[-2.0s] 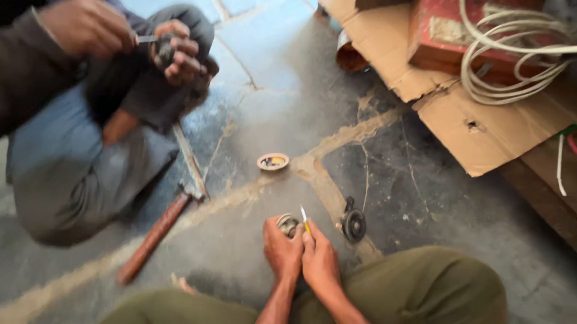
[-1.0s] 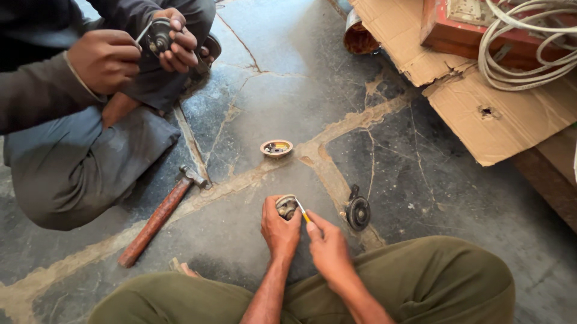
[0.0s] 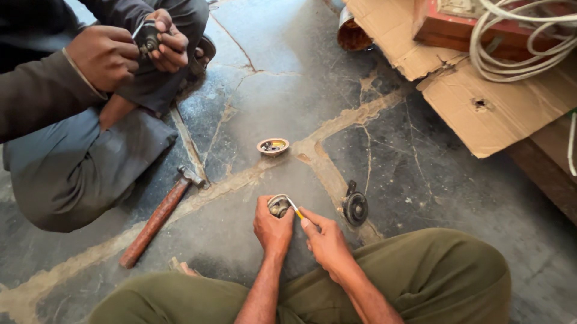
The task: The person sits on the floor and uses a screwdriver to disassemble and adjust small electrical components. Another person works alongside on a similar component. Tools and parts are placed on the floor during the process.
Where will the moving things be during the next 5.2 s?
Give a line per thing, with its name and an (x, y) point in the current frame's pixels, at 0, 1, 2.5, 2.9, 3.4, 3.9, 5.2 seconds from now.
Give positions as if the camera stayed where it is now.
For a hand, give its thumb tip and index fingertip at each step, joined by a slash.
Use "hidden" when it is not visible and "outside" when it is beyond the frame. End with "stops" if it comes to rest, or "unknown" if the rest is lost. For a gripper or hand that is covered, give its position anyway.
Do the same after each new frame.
small round metal horn component: (279, 206) (254, 196) (293, 204) (292, 210) (297, 196) (297, 186) (301, 188)
yellow and black handled screwdriver: (300, 215) (272, 204) (315, 212) (309, 221) (316, 211) (317, 191) (316, 193)
left hand: (291, 207)/(276, 200) (267, 197)/(252, 191) (307, 207)/(289, 199) (304, 213)/(286, 203) (307, 201)/(288, 190) (309, 190)/(293, 179) (311, 193)/(293, 183)
right hand: (302, 222)/(300, 210) (273, 211)/(274, 199) (319, 218)/(316, 206) (312, 227)/(311, 213) (319, 219)/(317, 204) (318, 197)/(317, 184) (318, 202)/(318, 189)

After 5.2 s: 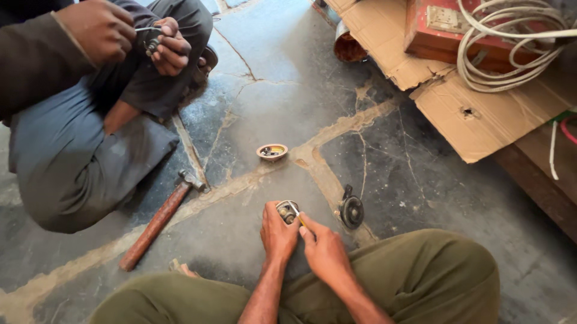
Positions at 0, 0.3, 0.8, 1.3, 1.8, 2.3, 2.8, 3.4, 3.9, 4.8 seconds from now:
small round metal horn component: (288, 212) (286, 216) (279, 209) (268, 204) (270, 200) (268, 195) (271, 199) (277, 197) (270, 197) (276, 197)
yellow and black handled screwdriver: (301, 220) (299, 214) (308, 214) (294, 210) (292, 203) (301, 193) (293, 202) (293, 201) (285, 203) (295, 203)
left hand: (298, 217)/(279, 207) (302, 213)/(282, 207) (291, 214)/(271, 198) (283, 209)/(262, 199) (282, 202)/(267, 193) (284, 195)/(265, 189) (284, 203)/(265, 192) (287, 203)/(274, 188) (283, 200)/(265, 189) (288, 202)/(273, 189)
right hand: (303, 230)/(303, 216) (296, 207)/(298, 188) (309, 221)/(308, 207) (299, 217)/(293, 205) (293, 198)/(291, 186) (299, 198)/(302, 185) (297, 209)/(292, 197) (296, 205)/(296, 194) (286, 211)/(286, 199) (296, 209)/(295, 198)

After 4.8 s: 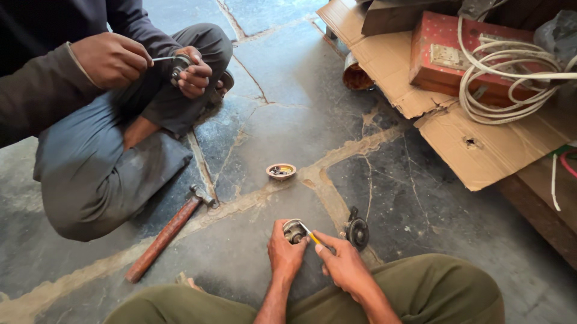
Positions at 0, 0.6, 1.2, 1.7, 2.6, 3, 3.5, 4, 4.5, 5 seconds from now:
yellow and black handled screwdriver: (316, 240) (307, 239) (311, 243) (304, 240) (310, 238) (309, 239) (306, 234) (314, 239) (315, 237) (309, 227)
left hand: (306, 238)/(291, 224) (302, 234)/(287, 222) (300, 236)/(288, 224) (298, 239)/(282, 223) (300, 238)/(283, 221) (298, 239)/(283, 222) (300, 238)/(277, 225) (302, 232)/(283, 218) (307, 235)/(291, 219) (300, 232)/(278, 220)
right hand: (317, 248)/(314, 235) (309, 253)/(309, 236) (311, 251)/(310, 235) (307, 249)/(306, 234) (313, 245)/(308, 232) (315, 246)/(310, 235) (305, 239)/(309, 227) (316, 246)/(315, 234) (318, 244)/(316, 234) (304, 238)/(309, 222)

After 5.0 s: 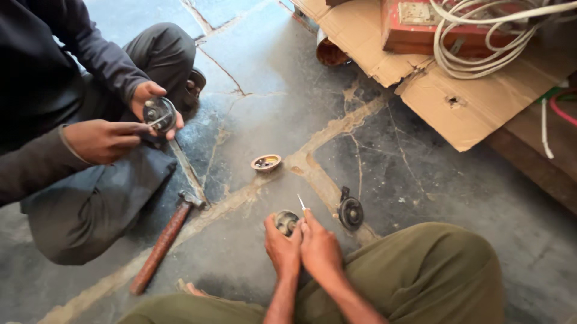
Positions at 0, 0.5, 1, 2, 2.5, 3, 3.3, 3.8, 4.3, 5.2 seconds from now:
small round metal horn component: (287, 223) (287, 219) (288, 219) (288, 222) (304, 226) (287, 221) (289, 222) (290, 219) (281, 223) (283, 219)
yellow and black handled screwdriver: (307, 214) (311, 225) (306, 227) (310, 226) (316, 215) (319, 223) (312, 227) (309, 227) (302, 230) (302, 225)
left hand: (299, 220)/(275, 211) (302, 221)/(283, 209) (300, 220)/(281, 209) (304, 224)/(285, 213) (311, 227)/(293, 213) (301, 221)/(277, 212) (302, 224)/(284, 211) (300, 222)/(282, 209) (293, 226)/(275, 214) (295, 221)/(278, 211)
right hand: (302, 226)/(306, 210) (311, 231)/(309, 216) (307, 232)/(306, 219) (313, 233)/(306, 221) (314, 220)/(315, 209) (320, 230)/(320, 217) (315, 232)/(313, 219) (309, 231)/(309, 219) stops

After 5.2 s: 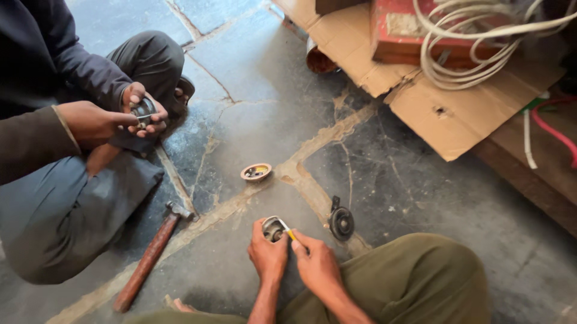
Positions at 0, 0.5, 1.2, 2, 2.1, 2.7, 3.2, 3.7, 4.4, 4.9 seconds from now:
small round metal horn component: (273, 229) (277, 233) (275, 234) (274, 235) (274, 235) (271, 237) (273, 237) (269, 232) (278, 233) (285, 232)
yellow and black handled screwdriver: (292, 236) (296, 240) (294, 239) (293, 244) (293, 244) (289, 245) (289, 244) (285, 240) (301, 239) (304, 235)
left hand: (285, 231)/(268, 221) (287, 237)/(273, 226) (288, 236)/(271, 227) (287, 236)/(271, 228) (287, 237)/(272, 229) (283, 239)/(268, 232) (286, 239)/(271, 231) (282, 232)/(265, 224) (290, 237)/(273, 226) (294, 241)/(278, 227)
right hand: (295, 242)/(296, 231) (298, 249)/(298, 235) (297, 248)/(297, 235) (295, 250)/(294, 236) (294, 251)/(293, 237) (291, 253)/(290, 240) (291, 254)/(289, 238) (284, 249)/(283, 231) (302, 248)/(300, 232) (310, 244)/(307, 232)

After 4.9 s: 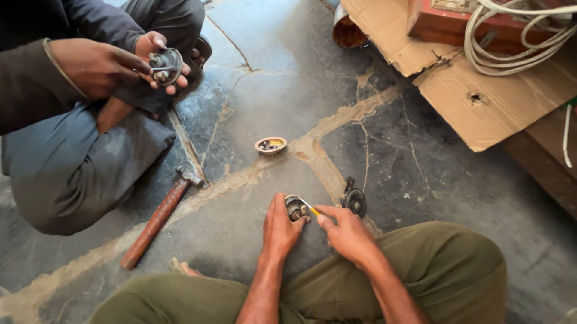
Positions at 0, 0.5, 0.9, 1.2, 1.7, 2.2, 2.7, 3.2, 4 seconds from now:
yellow and black handled screwdriver: (316, 212) (314, 212) (316, 214) (320, 215) (322, 215) (330, 204) (318, 216) (308, 212) (309, 213)
right hand: (321, 221)/(318, 210) (315, 220)/(317, 204) (319, 223)/(314, 208) (323, 223)/(316, 209) (327, 224)/(321, 208) (326, 214)/(333, 194) (322, 227)/(321, 210) (313, 227)/(315, 206) (313, 219)/(313, 208)

